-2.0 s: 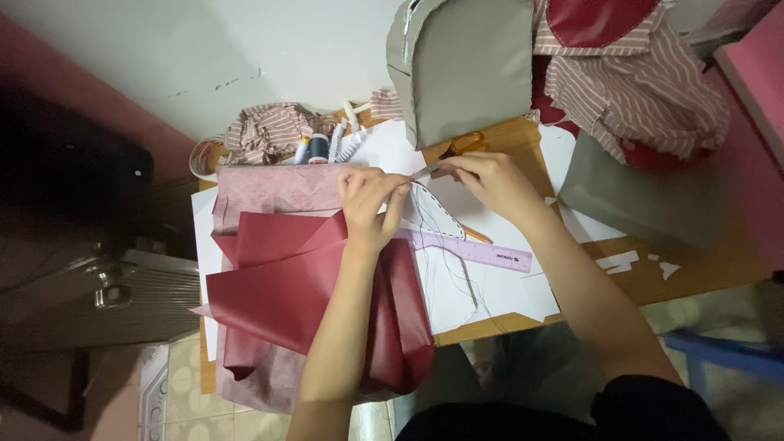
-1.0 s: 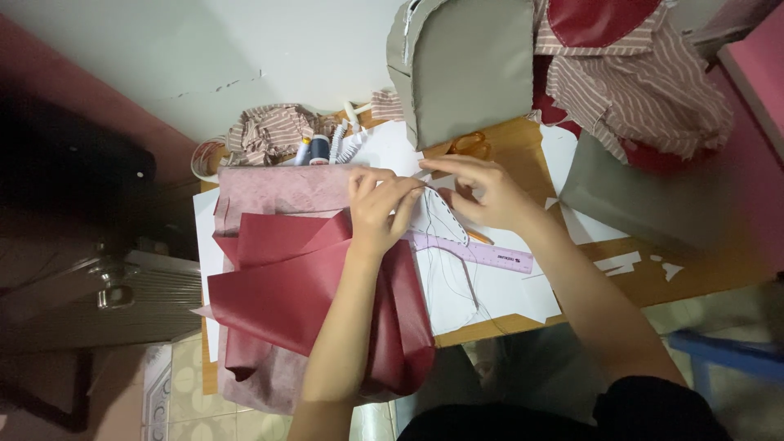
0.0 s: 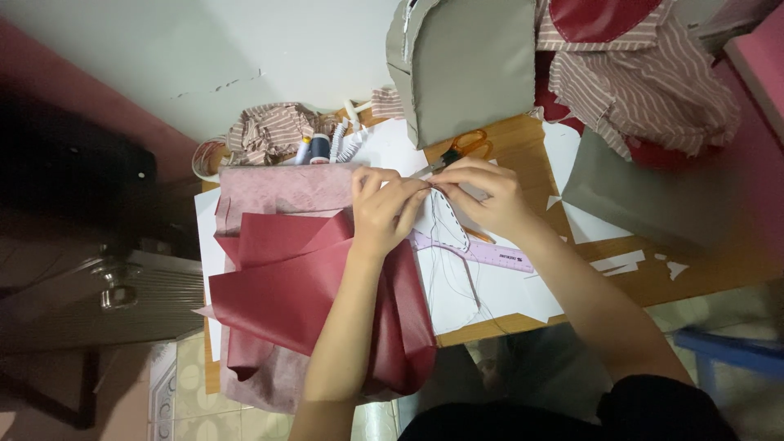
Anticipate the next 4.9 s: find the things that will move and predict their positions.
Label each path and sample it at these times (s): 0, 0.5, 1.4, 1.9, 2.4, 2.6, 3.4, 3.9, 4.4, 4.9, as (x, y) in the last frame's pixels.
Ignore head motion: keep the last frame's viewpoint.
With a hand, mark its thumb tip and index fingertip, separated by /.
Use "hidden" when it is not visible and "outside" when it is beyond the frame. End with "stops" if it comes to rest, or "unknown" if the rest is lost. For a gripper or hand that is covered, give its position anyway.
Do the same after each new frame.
right hand: (441, 183)/(431, 179) (439, 184)/(431, 181) (438, 184)/(431, 183) (447, 175)/(443, 174) (457, 164)/(453, 162) (454, 163)/(451, 156) (440, 187)/(432, 182) (441, 184)/(429, 183) (440, 185)/(431, 188) (442, 186)/(437, 185)

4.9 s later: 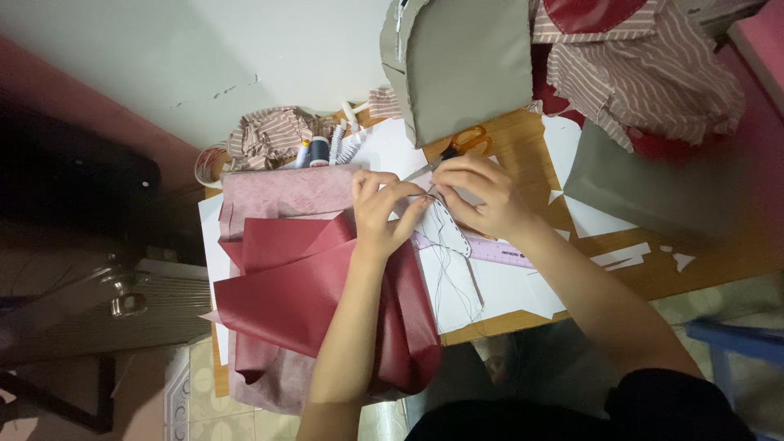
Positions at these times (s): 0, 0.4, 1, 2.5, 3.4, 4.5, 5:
right hand: (439, 184)/(434, 184) (442, 178)/(437, 175) (454, 159)/(449, 160) (441, 178)/(435, 181) (439, 184)/(430, 170) (445, 176)/(436, 174) (464, 156)/(453, 155)

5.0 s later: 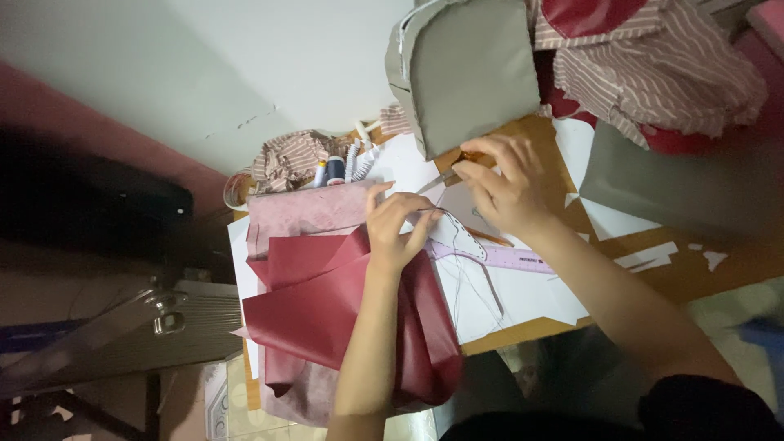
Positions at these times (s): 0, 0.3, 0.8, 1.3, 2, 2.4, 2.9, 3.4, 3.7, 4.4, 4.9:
needle with black thread: (445, 189) (443, 192) (436, 206) (439, 199) (442, 192) (436, 206) (439, 202) (444, 192) (443, 193) (435, 208) (436, 210)
right hand: (471, 168)/(460, 167) (458, 175)/(451, 161) (443, 200)/(436, 203) (448, 192)/(443, 190) (456, 178)/(451, 165) (443, 200)/(435, 202) (447, 193)/(442, 196) (459, 178)/(454, 178) (455, 181)/(451, 171) (442, 202)/(433, 202) (442, 204)/(436, 206)

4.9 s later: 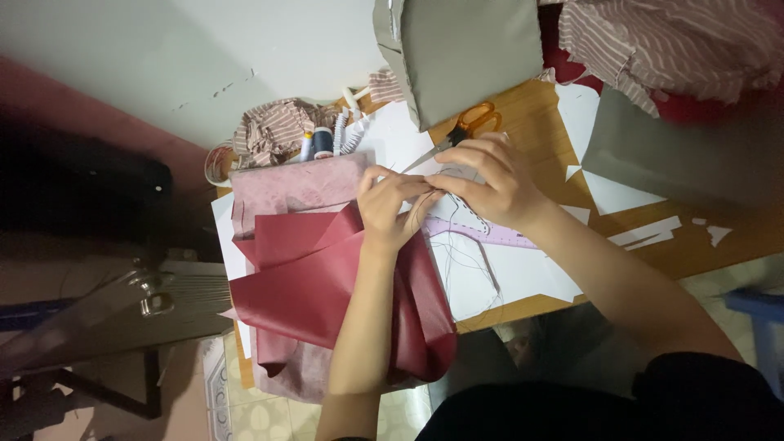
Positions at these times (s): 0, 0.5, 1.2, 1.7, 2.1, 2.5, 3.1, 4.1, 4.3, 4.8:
needle with black thread: (431, 185) (434, 183) (434, 179) (435, 179) (434, 181) (430, 181) (433, 174) (436, 164) (437, 163) (438, 158)
left hand: (438, 188)/(431, 189) (439, 187)/(431, 187) (436, 185)/(425, 169) (435, 187)/(428, 186) (430, 187)/(423, 185) stops
right hand: (437, 179)/(431, 181) (439, 177)/(433, 177) (447, 170)/(435, 173) (448, 171)/(436, 170) (441, 175)/(432, 166) (445, 174)/(429, 173) (449, 169)/(431, 162) (457, 151)/(445, 146) (460, 149)/(448, 144) (465, 139)/(455, 134)

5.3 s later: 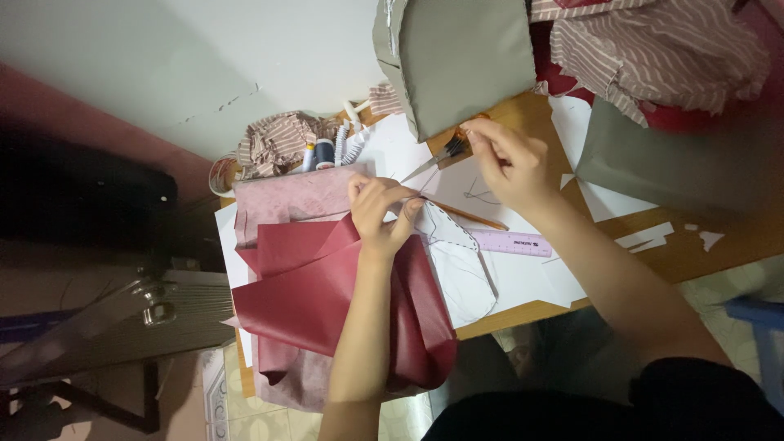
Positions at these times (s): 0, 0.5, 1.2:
needle with black thread: (441, 160) (446, 147) (431, 180)
left hand: (422, 197)/(416, 194) (402, 198)/(399, 193) (425, 190)/(419, 192)
right hand: (476, 132)/(467, 127) (492, 114)/(483, 110) (436, 187)/(419, 160)

